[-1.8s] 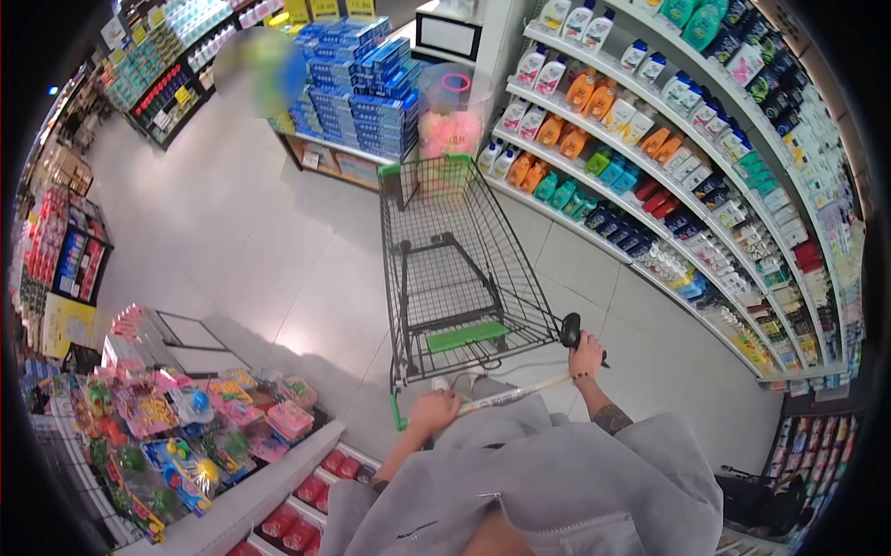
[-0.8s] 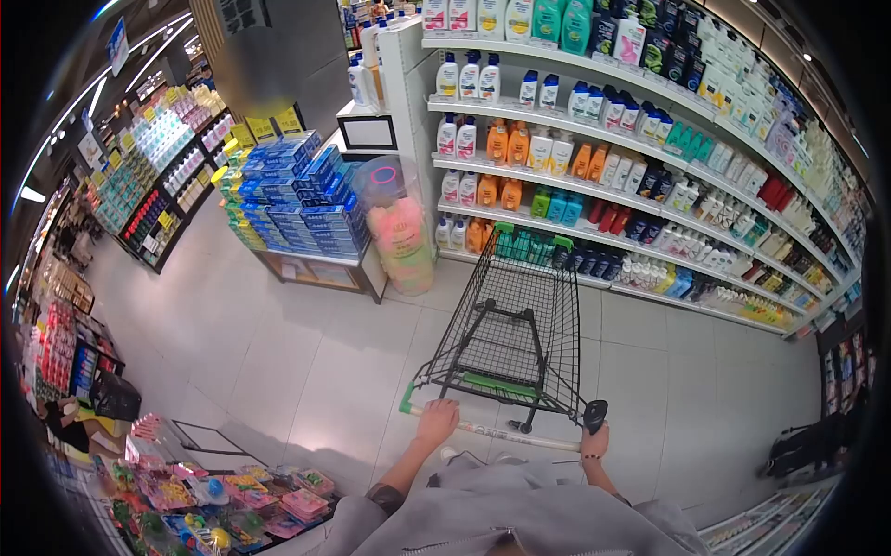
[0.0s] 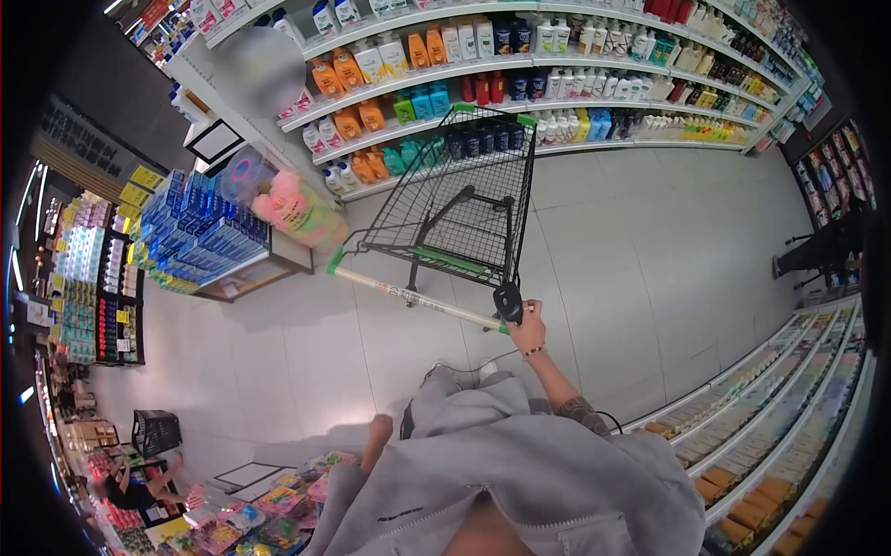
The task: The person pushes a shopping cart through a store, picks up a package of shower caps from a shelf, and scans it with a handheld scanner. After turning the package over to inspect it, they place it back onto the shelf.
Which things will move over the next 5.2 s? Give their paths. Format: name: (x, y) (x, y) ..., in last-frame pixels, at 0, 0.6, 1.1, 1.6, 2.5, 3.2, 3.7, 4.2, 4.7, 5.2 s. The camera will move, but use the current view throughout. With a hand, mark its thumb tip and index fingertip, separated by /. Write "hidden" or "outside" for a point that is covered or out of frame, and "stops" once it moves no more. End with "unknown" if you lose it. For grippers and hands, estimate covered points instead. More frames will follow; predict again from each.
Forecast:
black wire shopping cart with green trim: (457, 215) (476, 203) (466, 189) (485, 181) (547, 153) (576, 137) (577, 128) (583, 106) (606, 102) (636, 100)
black handheld barcode scanner: (508, 302) (498, 310) (465, 280) (444, 268) (475, 237) (503, 202) (536, 191) (539, 132) (557, 119) (591, 113)
left hand: (380, 420)/(377, 415) (402, 378)/(402, 379) (382, 348)/(383, 350) (361, 352)/(362, 354) (388, 274)/(385, 276) (385, 223)/(385, 223) (439, 151)/(440, 159) (408, 166)/(411, 168) (436, 127)/(438, 131) (530, 66)/(528, 69)
right hand: (509, 320)/(520, 304) (494, 326)/(506, 311) (454, 295)/(477, 275) (444, 287)/(460, 260) (487, 246)/(488, 239) (518, 207)/(516, 202) (538, 194)/(539, 187) (533, 138)/(544, 133) (555, 124)/(562, 120) (589, 116)/(595, 115)

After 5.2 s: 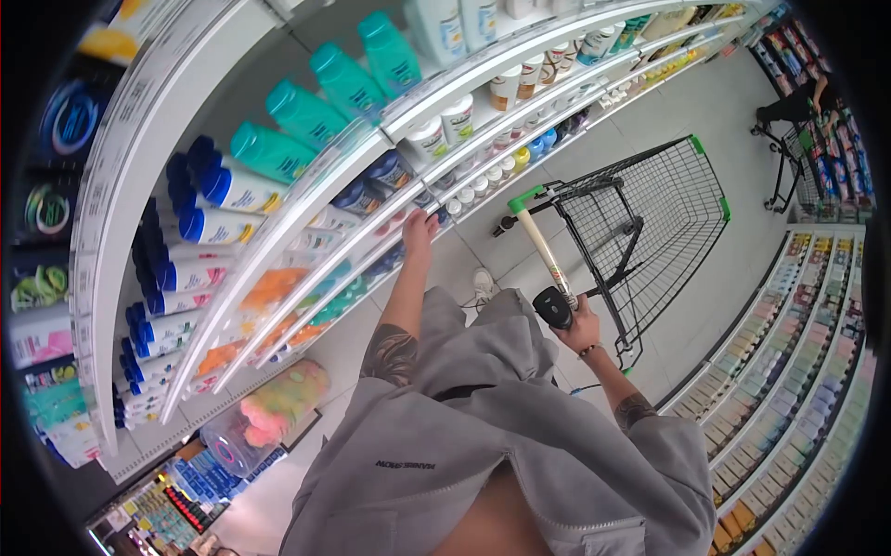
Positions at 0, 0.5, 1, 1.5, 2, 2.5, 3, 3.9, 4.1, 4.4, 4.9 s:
black wire shopping cart with green trim: (626, 243) (639, 214) (642, 202) (639, 200) stops
black handheld barcode scanner: (553, 307) (580, 283) (587, 273) (586, 270) stops
left hand: (424, 211)/(423, 209) (433, 196)/(432, 194) (432, 188)/(433, 191) (434, 193)/(433, 194) (429, 198)/(426, 198) (428, 200)/(424, 197) (431, 200)/(427, 198) (430, 188)/(431, 190) (433, 192)/(430, 192) (435, 197)/(430, 198) (433, 200)/(429, 199)
right hand: (551, 324)/(560, 309) (581, 299)/(588, 283) (588, 288)/(596, 272) (587, 284)/(596, 269) stops

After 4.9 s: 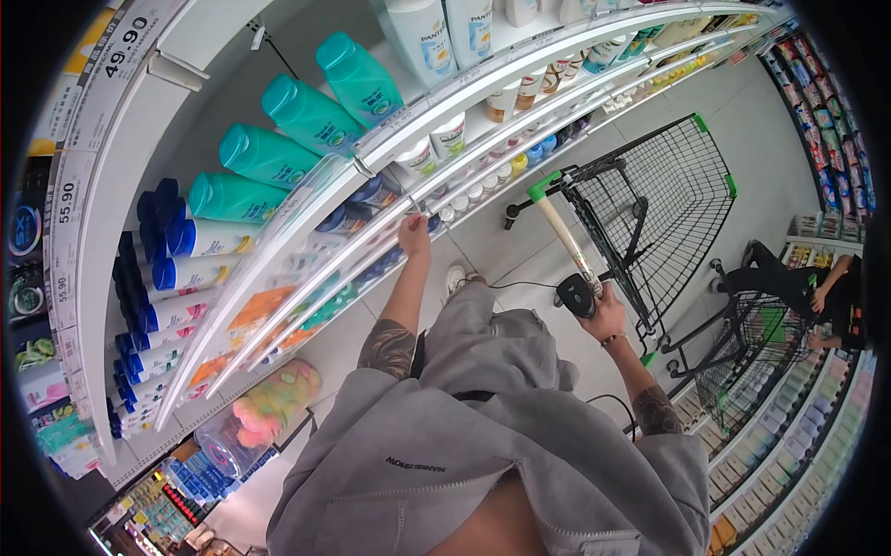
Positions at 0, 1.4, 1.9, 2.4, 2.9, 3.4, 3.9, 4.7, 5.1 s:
black wire shopping cart with green trim: (640, 222) (641, 222) (638, 218) (640, 210) (655, 195) (669, 179) (676, 158) (701, 152) (722, 156)
black handheld barcode scanner: (576, 295) (576, 291) (577, 288) (581, 281) (591, 275) (602, 274) (601, 253) (635, 232) (660, 223)
left hand: (423, 216)/(418, 215) (419, 207)/(420, 209) (419, 205)/(418, 210) (422, 201)/(419, 208) (415, 205)/(414, 215) (421, 215)/(425, 220) (570, 154)/(554, 148) (618, 128)/(602, 124) (640, 122)/(627, 120)
right hand: (577, 310)/(585, 294) (577, 305)/(587, 293) (580, 303)/(589, 290) (587, 296)/(595, 282) (603, 289)/(608, 282) (616, 287)/(618, 276) (616, 260)/(616, 258) (647, 256)/(649, 239) (670, 238)/(670, 228)

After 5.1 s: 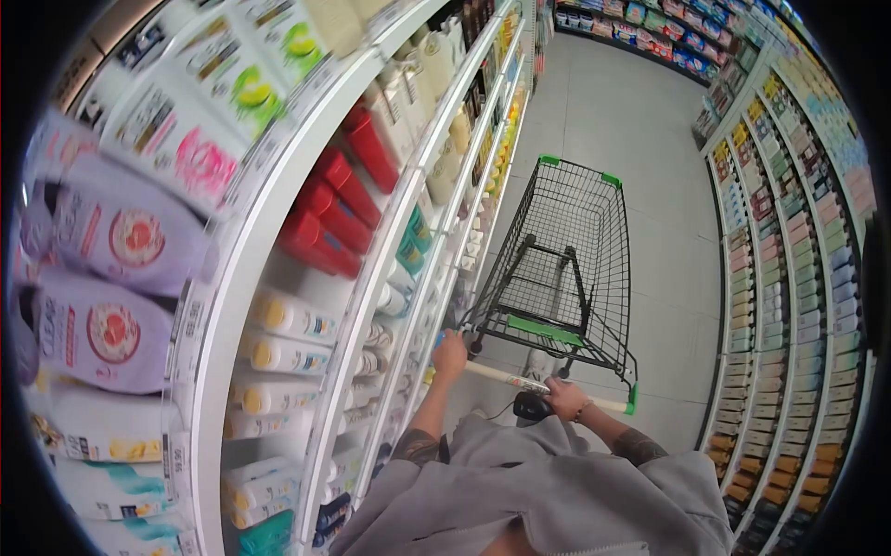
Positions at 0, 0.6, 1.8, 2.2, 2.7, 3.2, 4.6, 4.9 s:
black wire shopping cart with green trim: (560, 275) (589, 225) (580, 162) (579, 152) (587, 129) (593, 117) (598, 77) (599, 75)
black handheld barcode scanner: (532, 406) (575, 348) (685, 273) (681, 238) (676, 202) (672, 170) (653, 114) (658, 109)
left hand: (461, 334)/(450, 339) (499, 294)/(487, 297) (517, 207)/(510, 213) (521, 187)/(515, 191) (527, 163)/(522, 166) (534, 150)/(530, 155) (547, 92)/(545, 97) (555, 92)/(554, 94)
right hand: (549, 411)/(546, 400) (592, 349)/(590, 341) (673, 268)/(676, 276) (671, 237)/(675, 248) (666, 203)/(672, 212) (665, 171)/(670, 178) (648, 114)/(654, 119) (653, 110)/(659, 113)

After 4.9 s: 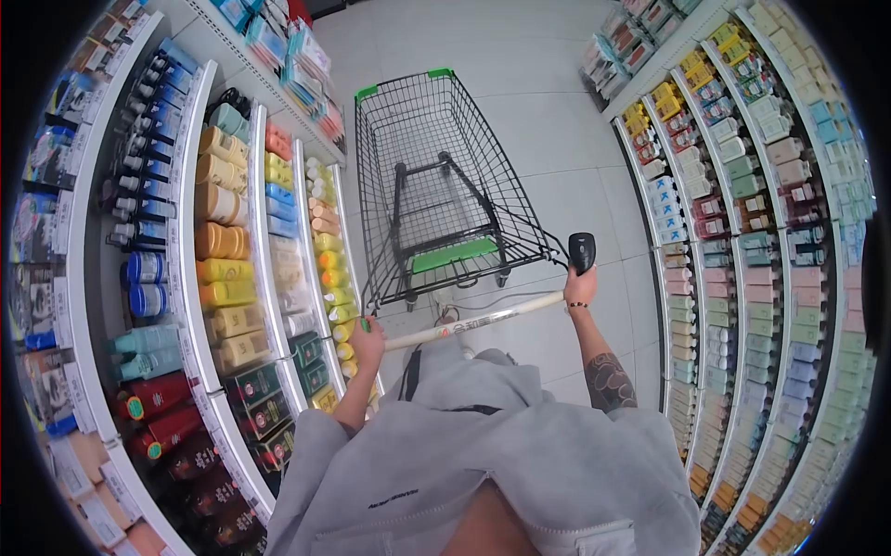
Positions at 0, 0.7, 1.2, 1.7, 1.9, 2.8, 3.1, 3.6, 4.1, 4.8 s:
black wire shopping cart with green trim: (441, 197) (427, 139) (428, 89) (426, 52) (422, 44) (407, 5) outside outside outside outside
black handheld barcode scanner: (582, 252) (577, 169) (564, 118) (544, 78) (537, 65) (514, 20) (507, 8) outside outside outside
left hand: (373, 319)/(374, 322) (382, 256)/(381, 257) (381, 190)/(382, 201) (366, 139)/(370, 152) (363, 123)/(365, 135) (357, 56)/(360, 67) (355, 40)/(358, 50) (353, 17)/(355, 26) (355, 1)/(354, 10) outside
right hand: (572, 264)/(585, 262) (569, 181)/(580, 178) (559, 128)/(569, 127) (539, 86)/(549, 86) (531, 72)/(541, 74) (506, 24)/(515, 26) (499, 11)/(508, 15) outside outside outside

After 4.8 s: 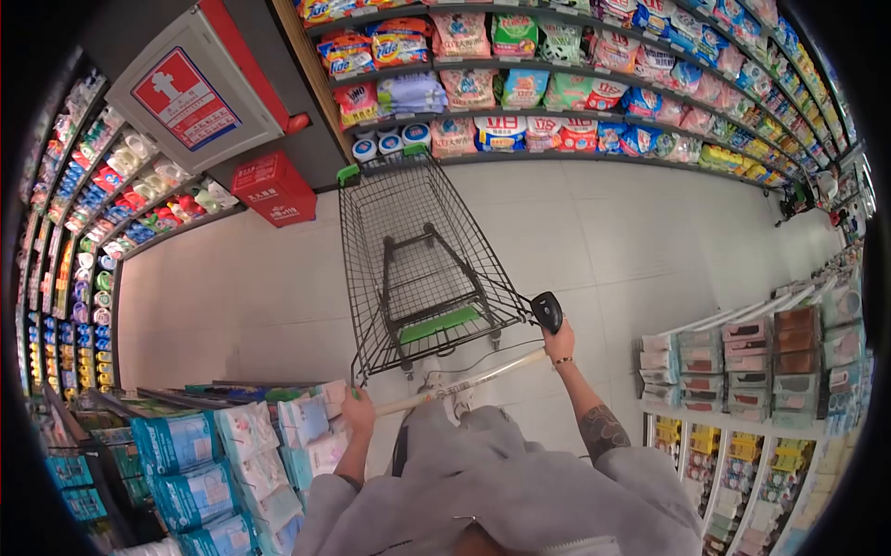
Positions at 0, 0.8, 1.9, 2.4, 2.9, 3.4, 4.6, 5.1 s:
black wire shopping cart with green trim: (420, 271) (430, 229) (434, 221) (463, 220) (465, 218) (469, 217) (437, 232) (400, 232)
black handheld barcode scanner: (547, 311) (464, 347) (489, 345) (497, 366) (497, 380) (504, 406) (493, 394) (482, 383)
left hand: (357, 387)/(356, 391) (292, 270)/(286, 265) (403, 309)/(401, 292) (428, 346)/(431, 325) (467, 339)/(473, 315) (466, 341)/(473, 327) (410, 343)/(422, 321) (371, 344)/(370, 331)
right hand: (542, 324)/(552, 318) (464, 359)/(472, 354) (476, 352)/(488, 355) (486, 375)/(499, 376) (489, 390)/(501, 389) (494, 415)/(506, 417) (484, 404)/(497, 405) (476, 396)/(489, 393)

